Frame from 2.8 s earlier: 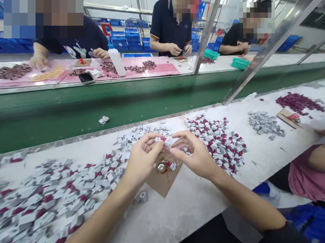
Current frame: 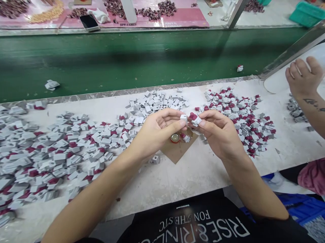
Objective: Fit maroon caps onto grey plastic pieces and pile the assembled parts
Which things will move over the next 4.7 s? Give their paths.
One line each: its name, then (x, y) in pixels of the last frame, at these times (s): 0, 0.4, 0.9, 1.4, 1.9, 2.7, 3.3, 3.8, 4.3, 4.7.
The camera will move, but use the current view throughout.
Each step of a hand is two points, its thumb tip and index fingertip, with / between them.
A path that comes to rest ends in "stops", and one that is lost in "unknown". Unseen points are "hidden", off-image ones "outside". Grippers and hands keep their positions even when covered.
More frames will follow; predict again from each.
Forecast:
grey piece with maroon cap: (195, 119) (192, 122) (174, 73) (140, 69) (44, 93) stops
small grey plastic piece: (184, 118) (187, 118) (170, 79) (137, 79) (90, 78) stops
grey piece with maroon cap: (240, 68) (240, 68) (240, 68) (214, 63) (197, 81) (179, 138) (189, 127) (196, 122) (199, 118) (157, 74)
small grey plastic piece: hidden hidden hidden hidden hidden (166, 118) (175, 120) (184, 121) (188, 118) (161, 107)
left hand: (190, 121)/(186, 117) (191, 125)/(190, 121) (172, 90)/(168, 91) (141, 80)/(137, 77) (175, 110)/(174, 106) (172, 122)/(171, 118) (181, 121)/(180, 120) (191, 124)/(186, 122) (190, 122)/(187, 120) (160, 74)/(152, 80)
right hand: (197, 120)/(197, 119) (192, 124)/(193, 122) (218, 78)/(217, 75) (213, 74)/(212, 71) (203, 108)/(199, 104) (184, 140)/(177, 140) (191, 127)/(192, 124) (193, 123)/(193, 121) (193, 121)/(192, 117) (208, 111)/(206, 110)

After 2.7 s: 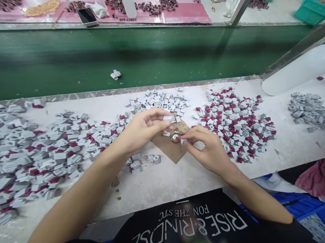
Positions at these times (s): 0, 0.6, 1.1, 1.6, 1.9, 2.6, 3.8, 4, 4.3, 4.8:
grey piece with maroon cap: (181, 140) (194, 131) (201, 128) (202, 122) (158, 73) (119, 85) stops
small grey plastic piece: (168, 119) (177, 122) (187, 123) (190, 120) (163, 108) (115, 86) stops
grey piece with maroon cap: hidden hidden hidden hidden (214, 109) (206, 122) (190, 138) (187, 140) (183, 143) (180, 144)
small grey plastic piece: hidden hidden hidden hidden hidden hidden (169, 130) (168, 134) (164, 138) (161, 140)
left hand: (174, 122)/(172, 118) (183, 122)/(181, 120) (193, 125)/(188, 122) (191, 123)/(189, 121) (161, 72)/(153, 78) (177, 122)/(176, 120) (172, 122)/(174, 125) (171, 126)/(175, 127) (168, 128)/(171, 130) (168, 133)/(168, 133)
right hand: (185, 141)/(178, 141) (193, 128)/(194, 125) (195, 125)/(195, 122) (195, 122)/(194, 117) (210, 111)/(207, 110) (206, 124)/(203, 123) (189, 136)/(187, 132) (188, 137)/(186, 133) (185, 141)/(186, 139) (183, 141)/(183, 141)

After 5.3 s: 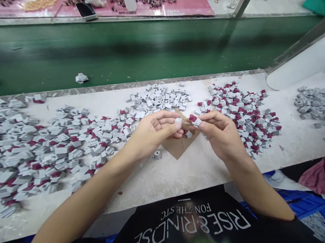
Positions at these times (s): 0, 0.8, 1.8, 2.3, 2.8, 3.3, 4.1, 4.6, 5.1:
grey piece with maroon cap: (195, 120) (203, 116) (119, 75) (96, 63) stops
small grey plastic piece: (178, 123) (195, 115) (116, 77) (93, 66) stops
grey piece with maroon cap: hidden hidden (233, 105) (199, 121) (189, 128) (182, 132) (204, 112) (201, 115) (210, 125)
small grey plastic piece: hidden hidden hidden hidden (169, 118) (167, 119) (187, 113) (191, 114) (201, 124)
left hand: (185, 123)/(182, 119) (197, 126)/(190, 123) unknown
right hand: (196, 122)/(198, 121) (192, 126)/(194, 123) (221, 111)/(224, 111) (199, 127)/(197, 124) (191, 133)/(189, 127) (186, 134)/(184, 135) (205, 115)/(204, 113) (203, 117)/(205, 115) (203, 130)/(204, 127)

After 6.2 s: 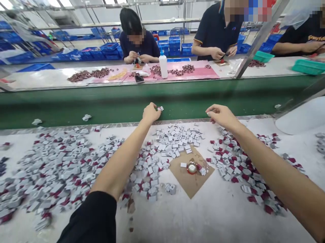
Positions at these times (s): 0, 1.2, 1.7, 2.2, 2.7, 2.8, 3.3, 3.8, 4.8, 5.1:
grey piece with maroon cap: (160, 109) (88, 116) stops
grey piece with maroon cap: (208, 112) (208, 176) (201, 179) (193, 179) (192, 180) (193, 180) (196, 173) (201, 163) (176, 110) (170, 114)
small grey plastic piece: hidden hidden (192, 181) (182, 174) (183, 175) (184, 175) (191, 171) (198, 161) (171, 122) (167, 115)
grey piece with maroon cap: (278, 106) (278, 106) (278, 106) (278, 106) (278, 106) (278, 106) (278, 106) (278, 106) (208, 111) (214, 131)
left hand: (160, 112)/(159, 108) (205, 171)/(210, 169) (197, 175)/(200, 171) (188, 171)/(185, 166) (189, 170)/(188, 164) (191, 168)/(191, 163) (203, 161)/(201, 156) (204, 162)/(203, 161) (178, 118)/(178, 111) (192, 130)/(192, 128)
right hand: (207, 115)/(205, 115) (208, 171)/(207, 169) (209, 175)/(206, 172) (203, 171)/(199, 171) (203, 171)/(201, 168) (204, 169)/(204, 165) (209, 160)/(210, 157) (204, 161)/(205, 158) (209, 114)/(209, 111) (210, 137)/(213, 132)

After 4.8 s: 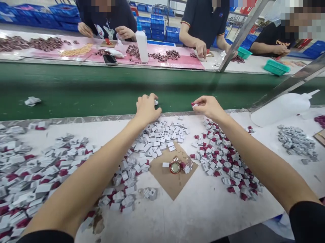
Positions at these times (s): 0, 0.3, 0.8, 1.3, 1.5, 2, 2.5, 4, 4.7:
grey piece with maroon cap: (156, 103) (25, 137) stops
small grey plastic piece: (84, 146) (18, 137) stops
grey piece with maroon cap: (194, 105) (201, 128) (204, 157) (191, 187) (187, 182) (186, 178) (184, 177) (186, 136) (169, 101)
small grey plastic piece: hidden hidden (182, 149) (175, 188) (170, 189) (171, 184) (172, 177) (182, 135) (163, 122)
grey piece with maroon cap: hidden hidden hidden hidden hidden (259, 130) (259, 130) (259, 130) (213, 101)
left hand: (161, 112)/(161, 104) (176, 126)/(177, 124) (190, 154)/(182, 142) (181, 192)/(172, 183) (180, 196)/(168, 181) (177, 187)/(171, 178) (181, 183)/(173, 172) (187, 139)/(184, 136) (168, 107)/(166, 103)
right hand: (194, 108)/(194, 105) (196, 135)/(199, 128) (199, 159)/(200, 147) (190, 178)/(190, 176) (188, 174)/(187, 171) (188, 173)/(186, 171) (188, 172)/(184, 170) (201, 131)/(198, 126) (211, 104)/(213, 101)

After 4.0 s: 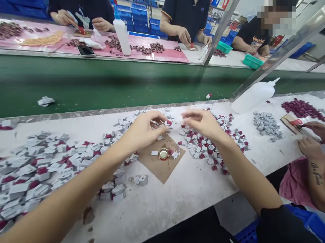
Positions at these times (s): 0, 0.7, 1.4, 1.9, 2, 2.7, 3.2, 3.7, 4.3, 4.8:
grey piece with maroon cap: (168, 123) (154, 95) (131, 100) stops
small grey plastic piece: (165, 124) (146, 112) (128, 101) stops
grey piece with maroon cap: (209, 96) (195, 93) (175, 135) (173, 154) (174, 156) (168, 159) (166, 160) (173, 150) (177, 144) (174, 136)
small grey plastic piece: hidden hidden hidden hidden hidden (149, 152) (152, 153) (161, 146) (172, 140) (171, 135)
left hand: (170, 127)/(168, 125) (153, 101)/(151, 97) (178, 132)/(176, 132) (153, 155)/(157, 151) (153, 157)/(155, 153) (154, 153)/(154, 149) (157, 155)/(155, 147) (166, 149)/(165, 143) (176, 144)/(175, 140) (176, 137)/(174, 135)
right hand: (185, 120)/(182, 116) (195, 96)/(196, 94) (177, 134)/(178, 129) (178, 154)/(177, 150) (179, 156)/(178, 153) (174, 158)/(171, 156) (173, 157)/(170, 157) (179, 148)/(180, 145) (182, 142)/(183, 140) (176, 137)/(178, 135)

